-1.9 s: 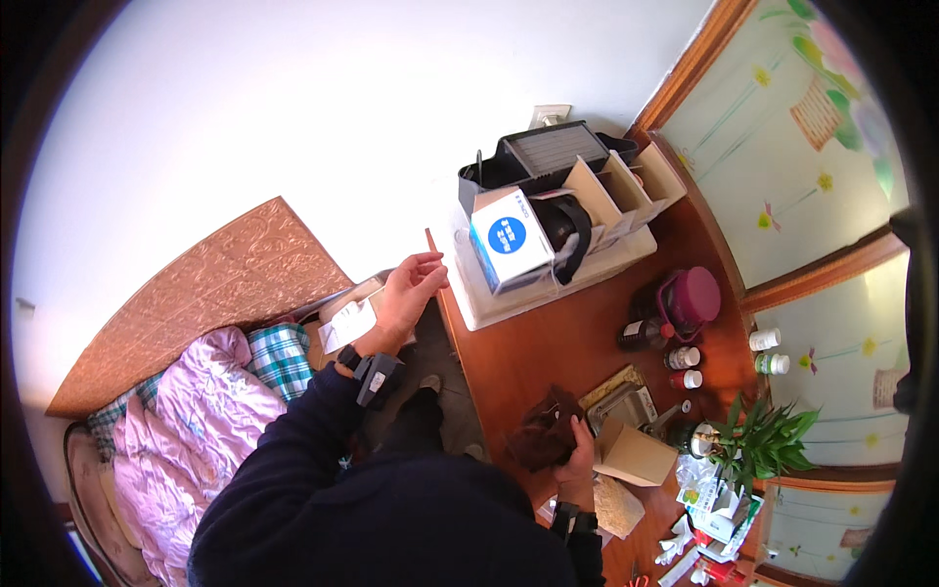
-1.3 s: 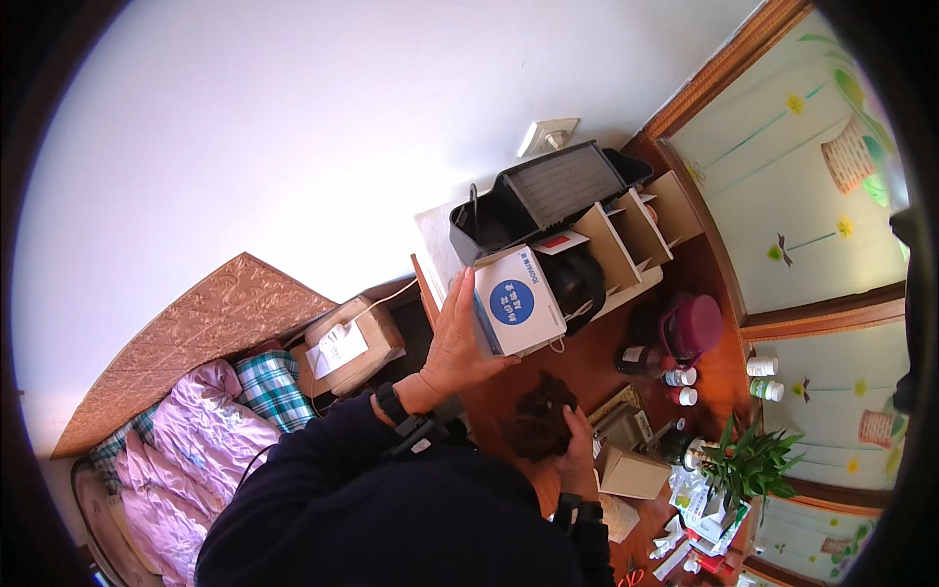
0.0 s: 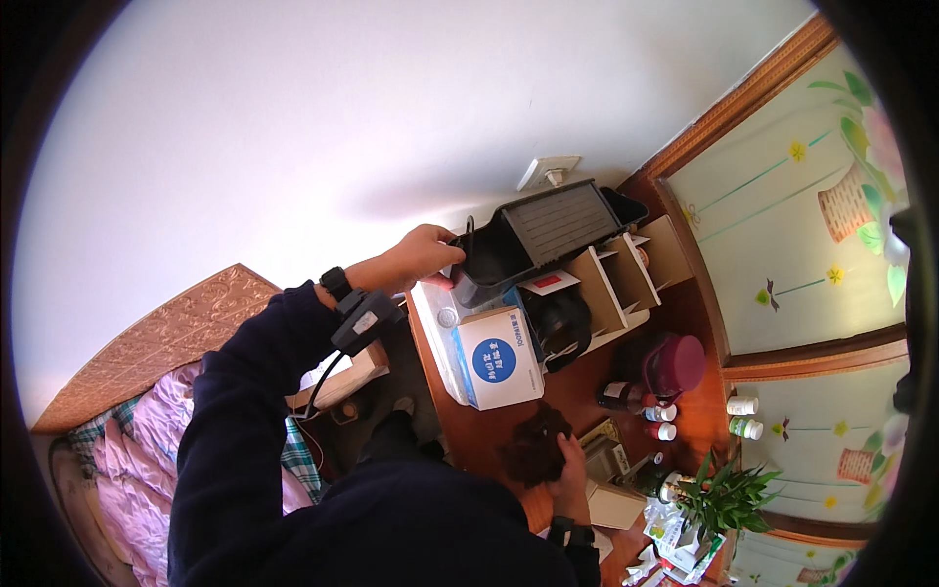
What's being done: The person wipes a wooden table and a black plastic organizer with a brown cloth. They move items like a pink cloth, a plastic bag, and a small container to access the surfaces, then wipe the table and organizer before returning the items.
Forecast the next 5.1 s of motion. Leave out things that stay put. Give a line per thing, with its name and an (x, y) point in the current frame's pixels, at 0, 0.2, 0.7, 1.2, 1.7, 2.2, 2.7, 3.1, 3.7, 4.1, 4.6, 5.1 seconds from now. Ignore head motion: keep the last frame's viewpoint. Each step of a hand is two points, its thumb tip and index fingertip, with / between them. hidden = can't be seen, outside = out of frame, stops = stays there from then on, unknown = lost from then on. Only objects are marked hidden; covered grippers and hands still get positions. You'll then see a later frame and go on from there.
brown cloth: (534, 448) (540, 446) (538, 445) (538, 439) (525, 440) (548, 445) (631, 430) (434, 277) (433, 251) (458, 268) (363, 300) (405, 270)
black plastic organizer: (546, 235) (552, 230) (552, 211) (532, 220) (487, 217) (445, 239) (387, 291) (366, 334) (369, 324) (372, 316) (378, 303) (375, 306)
left hand: (459, 257)/(459, 249) (459, 241)/(464, 236) (471, 200)/(472, 214) (406, 217)/(413, 207) (334, 222)/(351, 226) (291, 285)/(316, 265) (300, 366)/(311, 328) (315, 395)/(316, 357) (326, 366)/(327, 335) (325, 360)/(330, 331) stops
right hand: (561, 436)/(555, 421) (567, 435)/(560, 421) (565, 430)/(557, 416) (563, 431)/(557, 417) (549, 426)/(543, 416) (574, 436)/(567, 422) (678, 418)/(644, 374) (435, 250)/(447, 209) (412, 230)/(435, 211) (436, 232)/(465, 213) (366, 322)/(374, 299) (409, 277)/(401, 262)

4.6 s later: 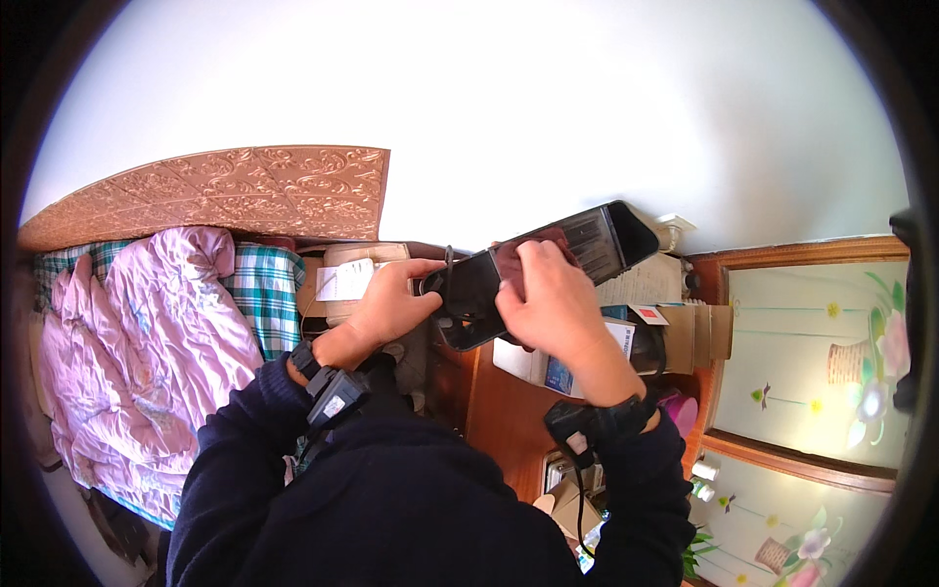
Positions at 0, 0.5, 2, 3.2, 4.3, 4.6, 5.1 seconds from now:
brown cloth: (521, 258) (563, 251) (536, 281) (536, 307) (613, 276) (660, 275) (606, 272)
black plastic organizer: (543, 270) (534, 271) (557, 265) (555, 265) (546, 275) (557, 281) (560, 281)
left hand: (436, 295)/(443, 266) (434, 291)/(444, 264) (449, 289)/(459, 269) (451, 290)/(459, 272) (466, 299)/(472, 281) (462, 302)/(463, 277) (473, 306)/(474, 277)
right hand: (515, 280)/(530, 262) (567, 258)/(561, 241) (557, 295)/(523, 253) (559, 294)/(557, 291) (621, 255)/(614, 264) (690, 241)/(676, 233) (606, 250)/(616, 236)

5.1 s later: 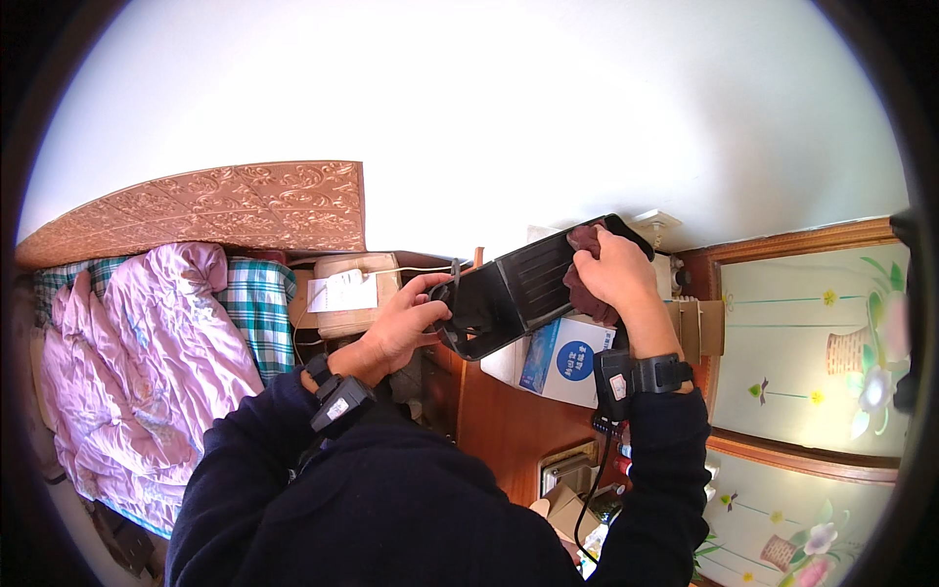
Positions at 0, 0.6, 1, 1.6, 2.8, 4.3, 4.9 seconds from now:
brown cloth: (585, 271) (521, 266) (532, 311) (528, 308) (714, 288) (728, 285) (716, 288)
black plastic organizer: (537, 283) (535, 271) (536, 269) (540, 270) (542, 251) (561, 273) (538, 268)
left hand: (449, 311)/(452, 283) (446, 297)/(452, 270) (447, 289)/(453, 263) (447, 289)/(452, 263) (428, 265)/(443, 257) (364, 367)/(421, 324) (367, 356)/(418, 322)
right hand: (582, 249)/(595, 235) (538, 270)/(520, 243) (559, 315)/(542, 316) (557, 313)/(535, 309) (782, 278)/(769, 253) (728, 286)/(747, 279) (692, 315)/(736, 300)

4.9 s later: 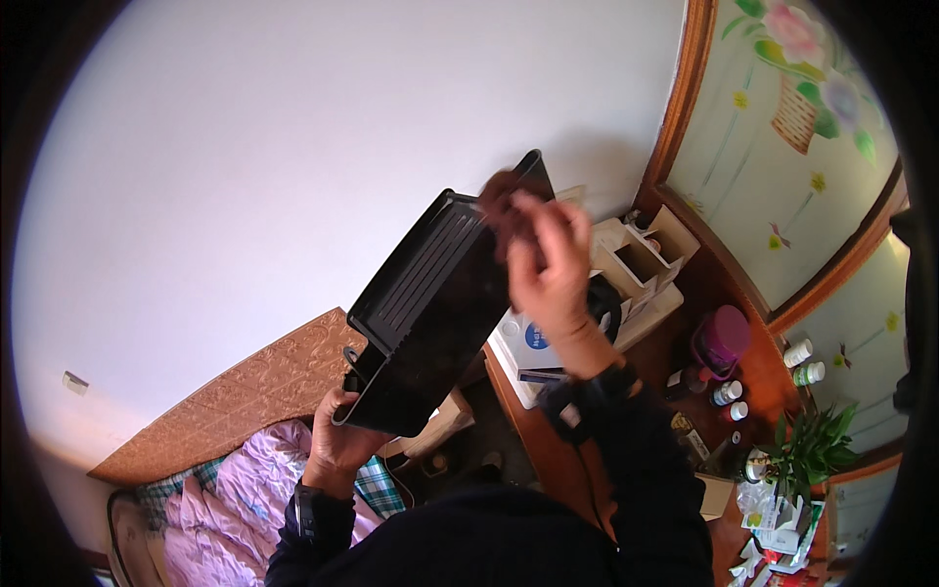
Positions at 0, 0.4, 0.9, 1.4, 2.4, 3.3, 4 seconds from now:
brown cloth: (506, 210) (503, 254) (418, 425) (537, 278) (482, 252) (517, 172) (553, 187)
black plastic organizer: (433, 296) (429, 289) (431, 289) (446, 323) (486, 369) (443, 378) (385, 381)
left hand: (349, 393)/(386, 370) (353, 376)/(388, 353) (357, 380)/(394, 360) (366, 430)/(381, 388) (408, 442)/(396, 389) (359, 453)/(362, 407) (326, 468)/(333, 441)
right hand: (522, 240)/(522, 201) (492, 250)/(503, 222) (435, 439)/(406, 429) (568, 220)/(563, 205) (486, 240)/(488, 244) (509, 155)/(496, 156) (546, 145)/(549, 137)

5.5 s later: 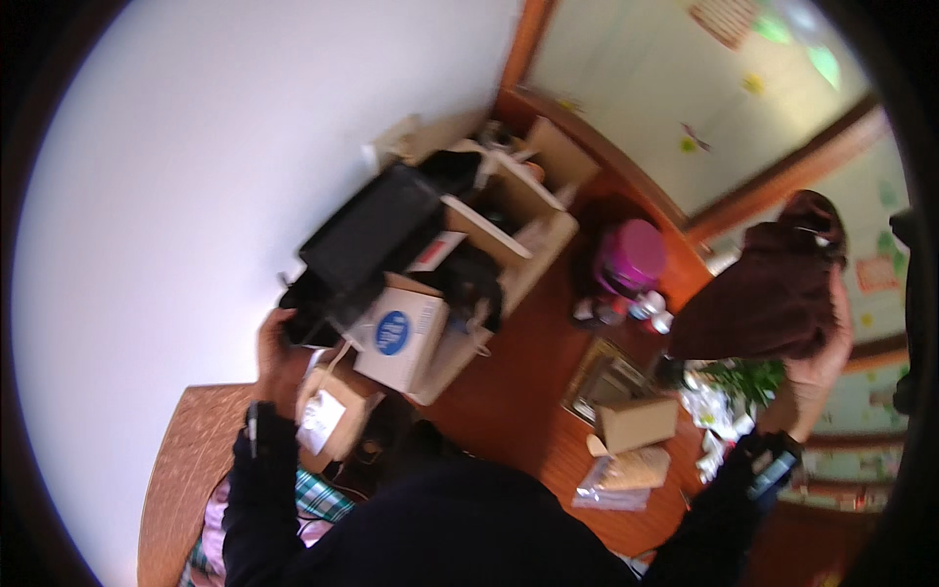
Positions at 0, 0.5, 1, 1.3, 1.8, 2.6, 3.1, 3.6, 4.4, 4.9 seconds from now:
brown cloth: (763, 291) (804, 516) (692, 444) (562, 403) (534, 409) (500, 420) (511, 407) (505, 401) (516, 386) (527, 378)
white and blue carton with round blue logo on lid: (399, 335) (399, 335) (399, 335) (401, 331) (354, 399) (380, 332) (383, 343) stops
left hand: (285, 315)/(304, 296) (270, 340)/(280, 335) (410, 407)/(348, 351) (418, 383)/(357, 330) (364, 452)/(305, 394) (395, 385)/(332, 334) (427, 389)/(429, 373) (468, 321)/(446, 315) (464, 190)/(456, 184) (451, 180)/(441, 174)
right hand: (836, 273)/(807, 239) (825, 520)/(826, 501) (738, 428)/(720, 410) (596, 362)/(575, 354) (546, 375)/(530, 366) (494, 407)/(492, 391) (513, 382)/(505, 371) (508, 376)/(500, 368) (521, 361)/(512, 355) (531, 353)/(523, 346)

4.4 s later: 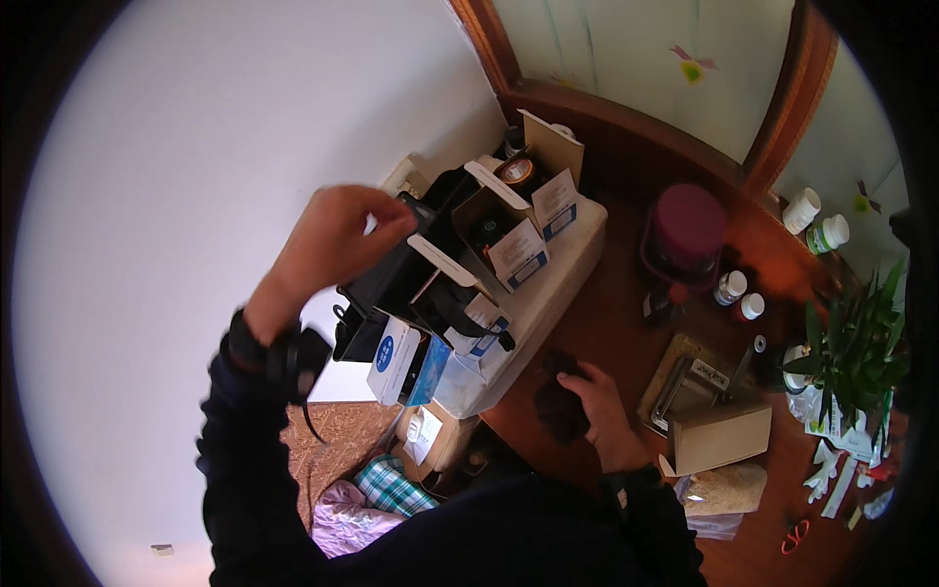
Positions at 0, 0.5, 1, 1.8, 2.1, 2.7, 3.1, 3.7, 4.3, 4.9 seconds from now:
brown cloth: (560, 399) (574, 391) (567, 382) (588, 379) (584, 379) (590, 368) (534, 430) (561, 446) (618, 342) (421, 404)
left hand: (406, 223)/(405, 218) (452, 204)/(443, 201) (429, 224)/(418, 224) (511, 132)/(512, 132) (524, 144)/(524, 146) (460, 394)/(498, 369) (522, 459)/(532, 425) (561, 489)/(560, 467) (465, 488)/(469, 484) (439, 492)/(444, 489)
right hand: (561, 372)/(560, 366) (573, 363)/(572, 355) (572, 357)/(571, 351) (594, 353)/(591, 348) (592, 354)/(588, 349) (619, 365)/(599, 337) (556, 431)/(559, 415) (590, 417)/(566, 417) (582, 337)/(590, 313) (433, 399)/(412, 381)

